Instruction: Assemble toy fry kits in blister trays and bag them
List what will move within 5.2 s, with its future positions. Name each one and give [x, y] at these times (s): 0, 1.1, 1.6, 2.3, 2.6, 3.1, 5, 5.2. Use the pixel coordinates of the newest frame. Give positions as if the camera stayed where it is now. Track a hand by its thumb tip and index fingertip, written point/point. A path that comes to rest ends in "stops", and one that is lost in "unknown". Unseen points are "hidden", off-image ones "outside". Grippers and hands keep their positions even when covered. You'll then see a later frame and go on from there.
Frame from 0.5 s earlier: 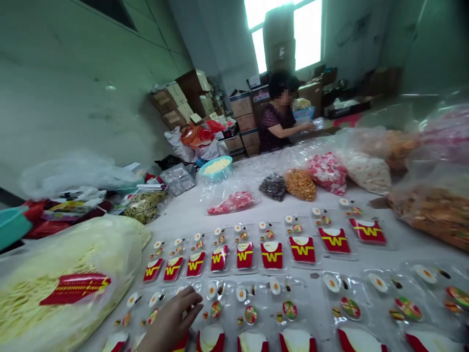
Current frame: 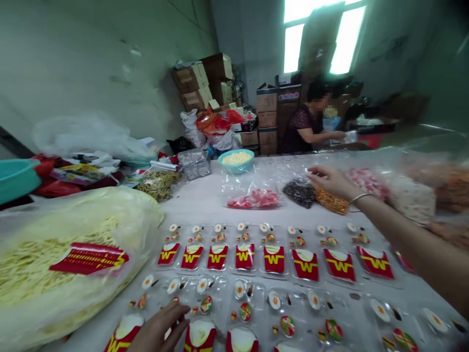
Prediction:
clear bag of red-and-white toy popsicles: [253, 198] [253, 198] [253, 198] [250, 200] [246, 195] [227, 181] [249, 211] [228, 187]
left hand: [188, 317]/[192, 308] [215, 186]/[209, 182] [224, 174]/[219, 175] [230, 180]/[223, 180] [221, 173]/[219, 176] [190, 149]/[189, 152] [186, 167]/[189, 172] [179, 178]/[184, 180]
right hand: [308, 174]/[307, 171] [248, 198]/[249, 201] [242, 182]/[249, 176] [255, 176]/[259, 173] [263, 168]/[268, 168] [262, 149]/[261, 156] [280, 171]/[283, 185] [252, 179]/[259, 191]

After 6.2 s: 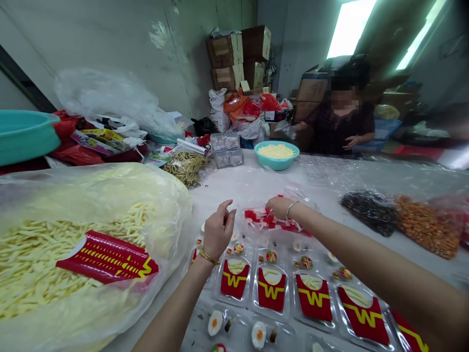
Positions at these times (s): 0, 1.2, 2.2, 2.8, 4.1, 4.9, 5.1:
handful of red-and-white toy popsicles: hidden [282, 195] [322, 262] [307, 315] [275, 344] outside outside
left hand: [233, 214]/[232, 203] [241, 211]/[241, 200] [280, 204]/[280, 198] [299, 305]/[292, 262] [235, 258]/[238, 253] [262, 338]/[260, 345] [225, 275]/[222, 278]
right hand: [270, 217]/[271, 215] [279, 198]/[280, 200] [338, 243]/[305, 240] [331, 292]/[304, 290] [287, 307]/[266, 311] [282, 310]/[250, 320] [285, 308]/[259, 317]

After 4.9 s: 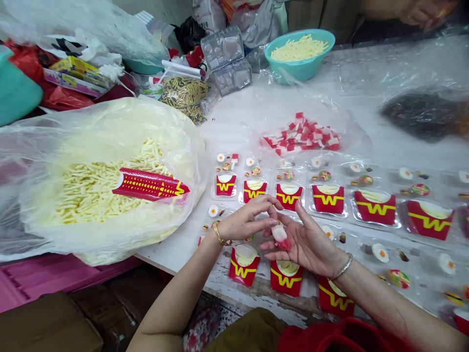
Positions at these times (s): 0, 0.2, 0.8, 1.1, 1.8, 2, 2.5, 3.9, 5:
handful of red-and-white toy popsicles: [279, 233] [281, 229] [287, 234] [294, 234] hidden hidden hidden hidden hidden
red-and-white toy popsicle: hidden [249, 191] hidden hidden [263, 160] stops
red-and-white toy popsicle: hidden hidden hidden hidden hidden hidden [311, 183] [300, 165] hidden
left hand: [276, 220]/[275, 224] [240, 184]/[238, 188] [254, 158]/[255, 161] [264, 175]/[266, 174] [249, 177]/[254, 176] [250, 182]/[256, 179] [280, 202]/[284, 197] [308, 190]/[311, 182] [412, 120]/[408, 110]
right hand: [294, 204]/[266, 213] [297, 203]/[274, 211] [306, 207]/[280, 214] [316, 205]/[286, 212] [290, 110]/[289, 124] [281, 124]/[280, 138] [315, 178]/[316, 178] [351, 159]/[338, 166] [354, 113]/[346, 121]

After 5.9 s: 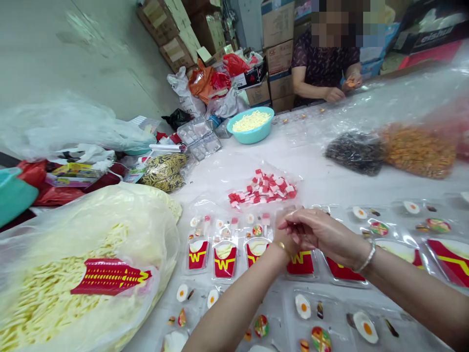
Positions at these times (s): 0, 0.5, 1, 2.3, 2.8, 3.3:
red-and-white toy popsicle: [289, 219] [298, 215] stops
red-and-white toy popsicle: hidden hidden [245, 177] hidden [337, 213] [337, 213]
right hand: [287, 217]/[283, 229] [286, 226]/[284, 242] [282, 222]/[279, 237] [287, 214]/[286, 225] [282, 225]/[286, 242] [289, 252]/[294, 272]

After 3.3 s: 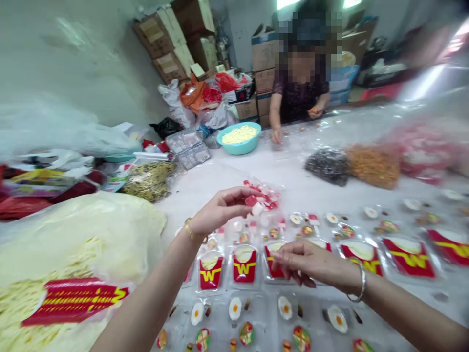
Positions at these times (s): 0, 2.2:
red-and-white toy popsicle: [254, 204] [357, 223]
left hand: [254, 211]/[260, 196] [245, 200]/[248, 190]
right hand: [270, 253]/[276, 273] [379, 284]/[365, 273]

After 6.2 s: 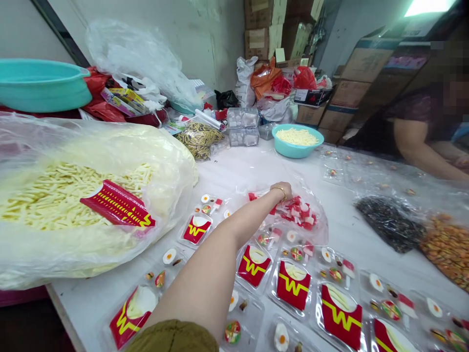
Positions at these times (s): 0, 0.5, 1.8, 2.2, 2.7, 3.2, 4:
handful of red-and-white toy popsicles: hidden [298, 200] outside outside outside outside outside
red-and-white toy popsicle: hidden hidden outside [163, 282] [170, 288] [148, 323] hidden
left hand: [289, 201]/[288, 195] [306, 206]/[302, 201] outside/[186, 349] [172, 284]/[179, 278] [156, 294]/[180, 286] outside [219, 299]/[220, 285]

